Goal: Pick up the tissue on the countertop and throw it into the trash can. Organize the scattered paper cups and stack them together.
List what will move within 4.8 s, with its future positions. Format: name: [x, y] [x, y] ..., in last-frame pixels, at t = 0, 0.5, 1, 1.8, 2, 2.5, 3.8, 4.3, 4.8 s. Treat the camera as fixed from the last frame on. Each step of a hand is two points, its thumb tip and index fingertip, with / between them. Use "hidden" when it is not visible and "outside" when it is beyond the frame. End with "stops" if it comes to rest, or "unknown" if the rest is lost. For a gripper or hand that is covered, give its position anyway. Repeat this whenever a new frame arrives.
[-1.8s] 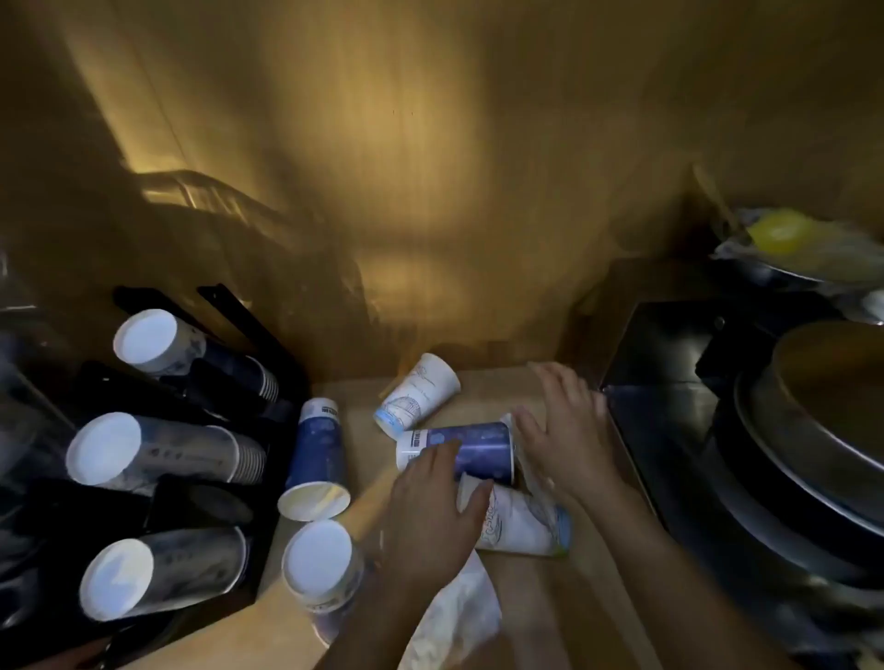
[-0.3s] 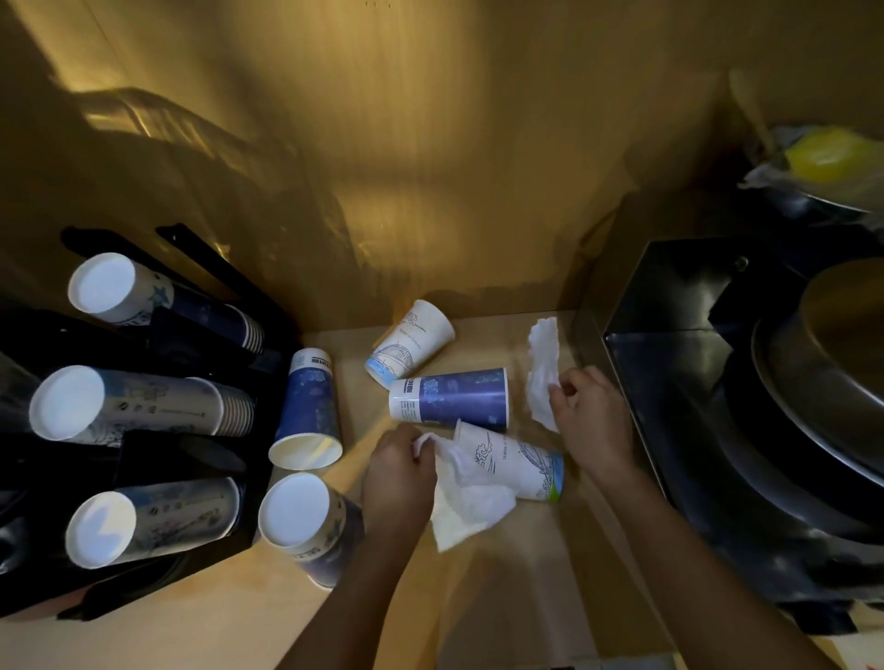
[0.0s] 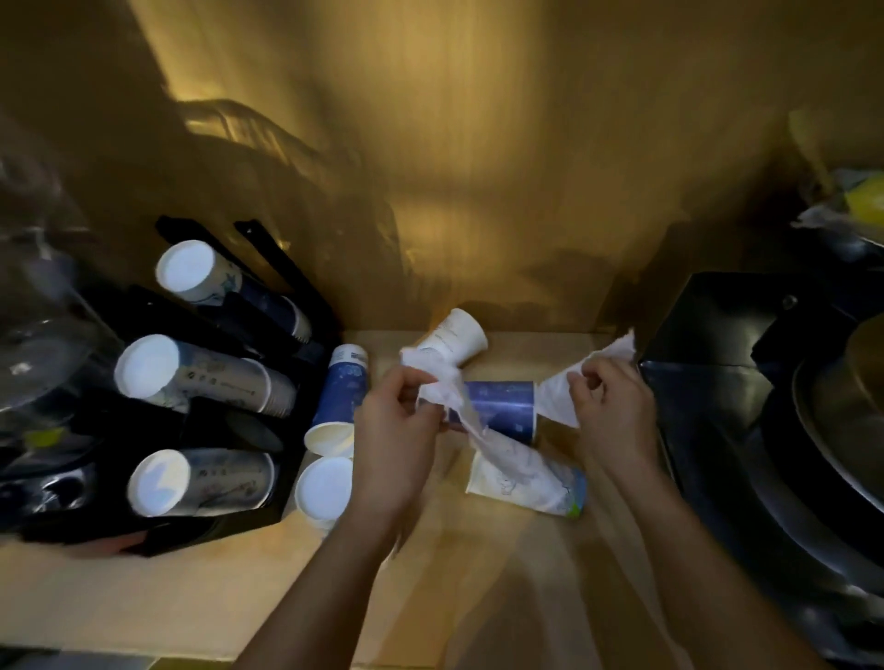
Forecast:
large white tissue: [463, 407] [94, 468] outside outside outside outside hidden hidden hidden
small white tissue: [569, 387] [383, 373] outside outside outside hidden hidden hidden hidden
left hand: [433, 396]/[443, 386] [77, 443]/[36, 452] outside outside outside outside outside [308, 301]/[308, 292] [337, 311]/[337, 314]
right hand: [575, 372]/[573, 382] [399, 344]/[401, 357] outside outside outside outside outside [383, 315]/[392, 277] [418, 311]/[431, 288]

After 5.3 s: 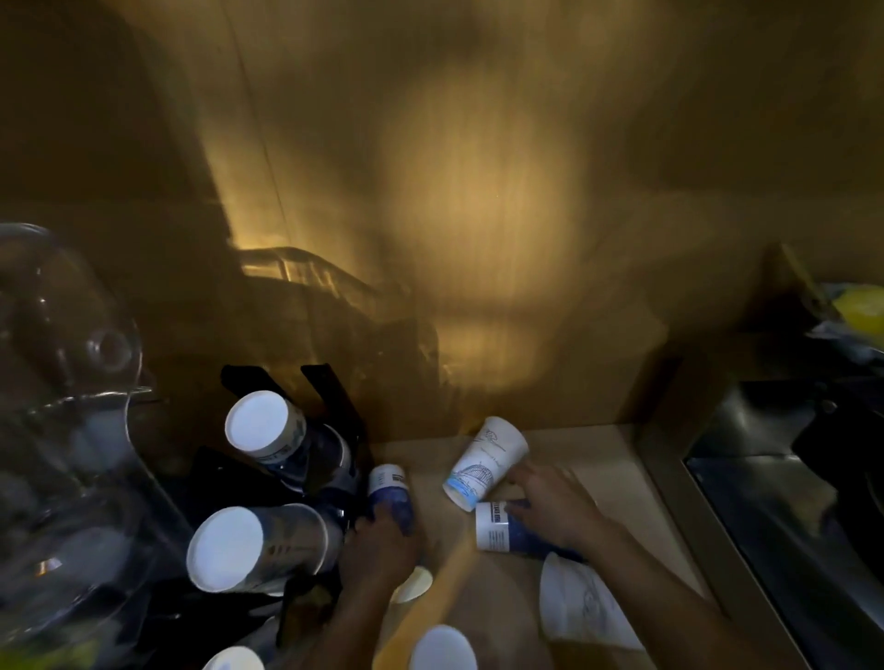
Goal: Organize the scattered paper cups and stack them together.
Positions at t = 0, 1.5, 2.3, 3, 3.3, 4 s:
blue paper cup: [394, 511] [432, 535] [450, 560] hidden hidden hidden
blue paper cup: [522, 531] [546, 465] [461, 467] [437, 514] [418, 486] [402, 482]
left hand: [412, 521]/[379, 506] [460, 570]/[439, 517] [446, 523]/[425, 489] [424, 479]/[429, 467] [406, 447]/[407, 441] [504, 412]/[491, 408]
right hand: [508, 494]/[504, 477] [523, 487]/[539, 420] [452, 494]/[483, 410] [421, 538]/[439, 476] [405, 506]/[424, 452] [547, 561]/[547, 513]

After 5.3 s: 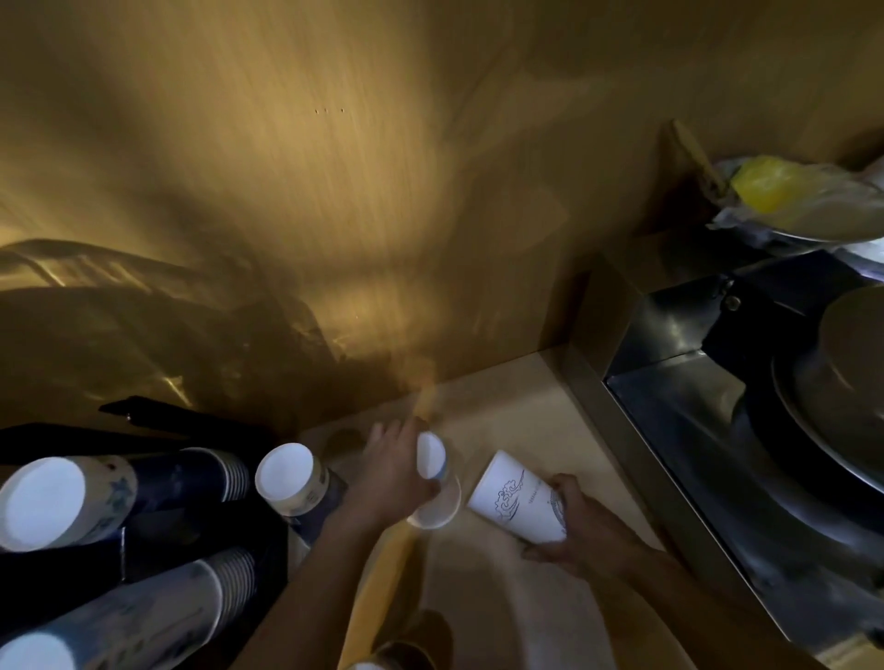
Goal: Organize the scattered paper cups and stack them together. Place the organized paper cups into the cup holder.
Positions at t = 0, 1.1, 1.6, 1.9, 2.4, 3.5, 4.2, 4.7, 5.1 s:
white printed paper cup: [435, 483] [428, 504] hidden hidden hidden hidden hidden hidden hidden
white printed paper cup: [521, 500] [362, 475] [379, 493] [363, 494] [386, 668] stops
nested blue paper cups: [394, 659] [394, 659] [394, 659] [394, 659] [394, 659] [421, 646] [377, 567] [388, 527] [427, 636]
white printed paper cup: hidden hidden hidden hidden hidden hidden [371, 471] [392, 468] [387, 498]
left hand: [439, 479]/[426, 428] [419, 490]/[410, 426] [425, 456]/[412, 440] [402, 446]/[392, 438] [357, 523]/[360, 536] [414, 615]/[371, 538] [472, 550]/[305, 437] [499, 536]/[358, 418] [441, 556]/[392, 472]
right hand: [522, 557]/[541, 480] [413, 444]/[434, 374] [419, 493]/[424, 427] [409, 488]/[419, 412] [432, 526]/[449, 511] [415, 595]/[419, 519] [432, 586]/[452, 379] [429, 502]/[425, 536] [417, 468]/[433, 509]

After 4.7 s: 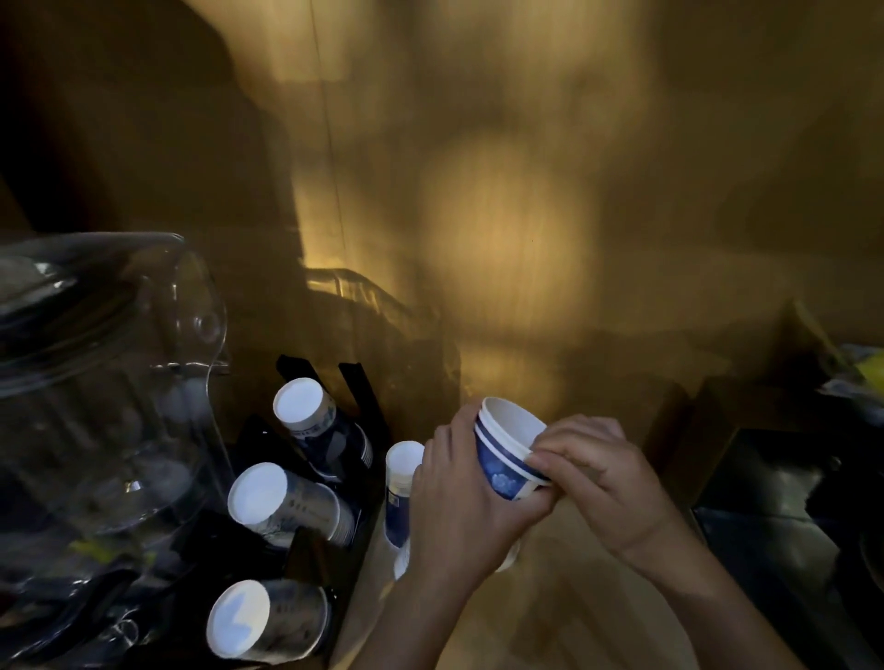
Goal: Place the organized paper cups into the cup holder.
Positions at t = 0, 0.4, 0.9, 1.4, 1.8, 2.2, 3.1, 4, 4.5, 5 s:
nested blue paper cups: [495, 470] [495, 554] [480, 570] [431, 584] [418, 585] [394, 623] [453, 608] [427, 642] [455, 602] [447, 478]
white printed paper cup: [512, 427] [509, 432] [532, 442] [485, 454] [489, 449] [529, 449] [471, 527] stops
left hand: [565, 490]/[498, 399] [527, 481]/[502, 449] [527, 532]/[492, 452] [473, 556]/[446, 468] [444, 560]/[412, 466] [414, 614]/[390, 540] [500, 609]/[453, 532] unknown
right hand: [529, 450]/[520, 470] [531, 420]/[533, 447] [570, 394]/[566, 419] [526, 458]/[496, 410] [489, 488]/[510, 410] [495, 484]/[532, 439] [458, 572]/[457, 570] [475, 536]/[466, 554] [449, 615]/[431, 517] [417, 541]/[420, 454]

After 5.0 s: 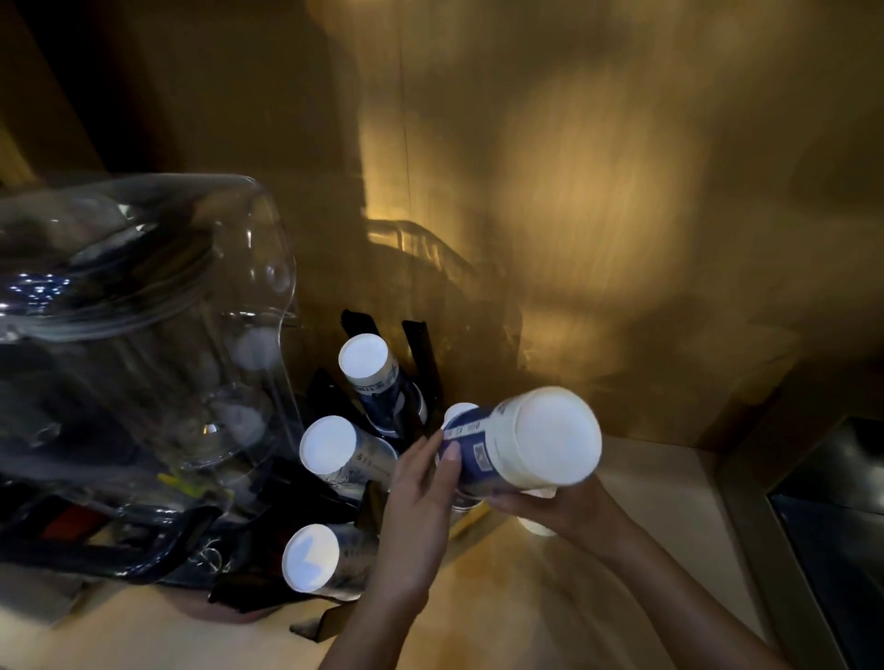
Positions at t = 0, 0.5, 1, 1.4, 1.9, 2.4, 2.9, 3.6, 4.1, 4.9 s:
nested blue paper cups: [514, 445] [401, 292] [368, 323] [371, 365] [368, 372] stops
white printed paper cup: [539, 519] [539, 519] [539, 519] [539, 519] [539, 519] [558, 472] [556, 487] [538, 361] [340, 368] [332, 456]
left hand: [452, 439]/[456, 419] [298, 273]/[351, 300] [316, 290]/[354, 317] [361, 352]/[353, 329] [424, 333]/[413, 312] [553, 495]/[527, 444] [563, 538]/[535, 493] [528, 420]/[501, 381] [292, 393]/[314, 384] [322, 447]/[306, 424]
right hand: [489, 506]/[495, 420] [380, 353]/[404, 279] [353, 366]/[383, 299] [354, 378]/[370, 335] [425, 367]/[431, 323] [548, 470]/[564, 409] [542, 492]/[556, 441] [529, 362]/[557, 290] [357, 366]/[381, 261] [333, 472]/[338, 425]

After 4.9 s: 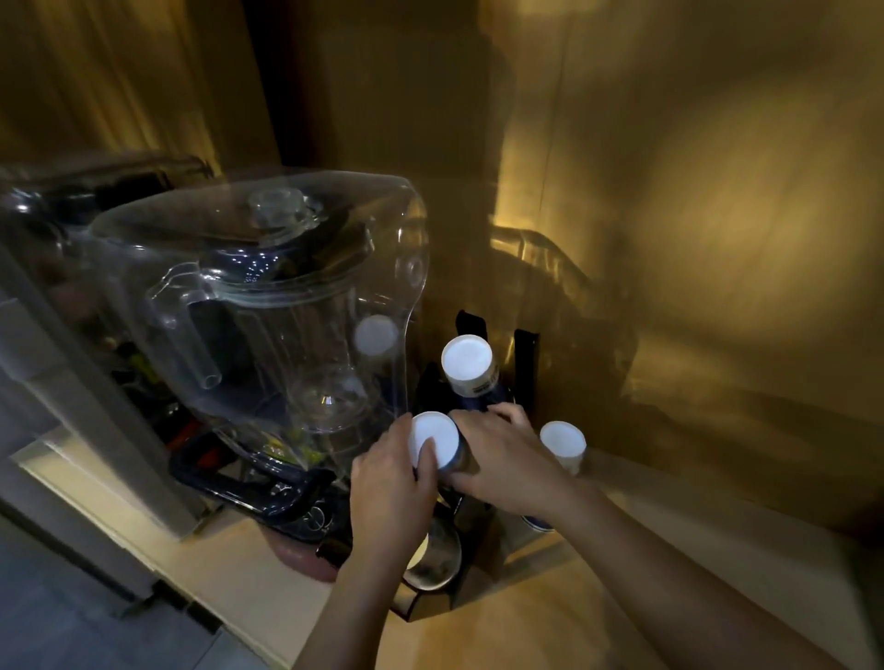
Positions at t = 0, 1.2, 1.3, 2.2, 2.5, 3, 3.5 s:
blue paper cup: [559, 456] [556, 465] [558, 468] [611, 367] [593, 284] [486, 314] [476, 353]
left hand: [429, 439]/[415, 414] [585, 499]/[537, 452] [588, 512]/[536, 465] [571, 385]/[565, 371] [473, 313]/[500, 308] [446, 305]/[473, 310] [468, 343]/[466, 314]
right hand: [435, 464]/[443, 420] [545, 473]/[563, 421] [544, 469]/[566, 426] [606, 360]/[644, 304] [601, 271]/[647, 204] [465, 306]/[502, 235] [471, 368]/[478, 325]

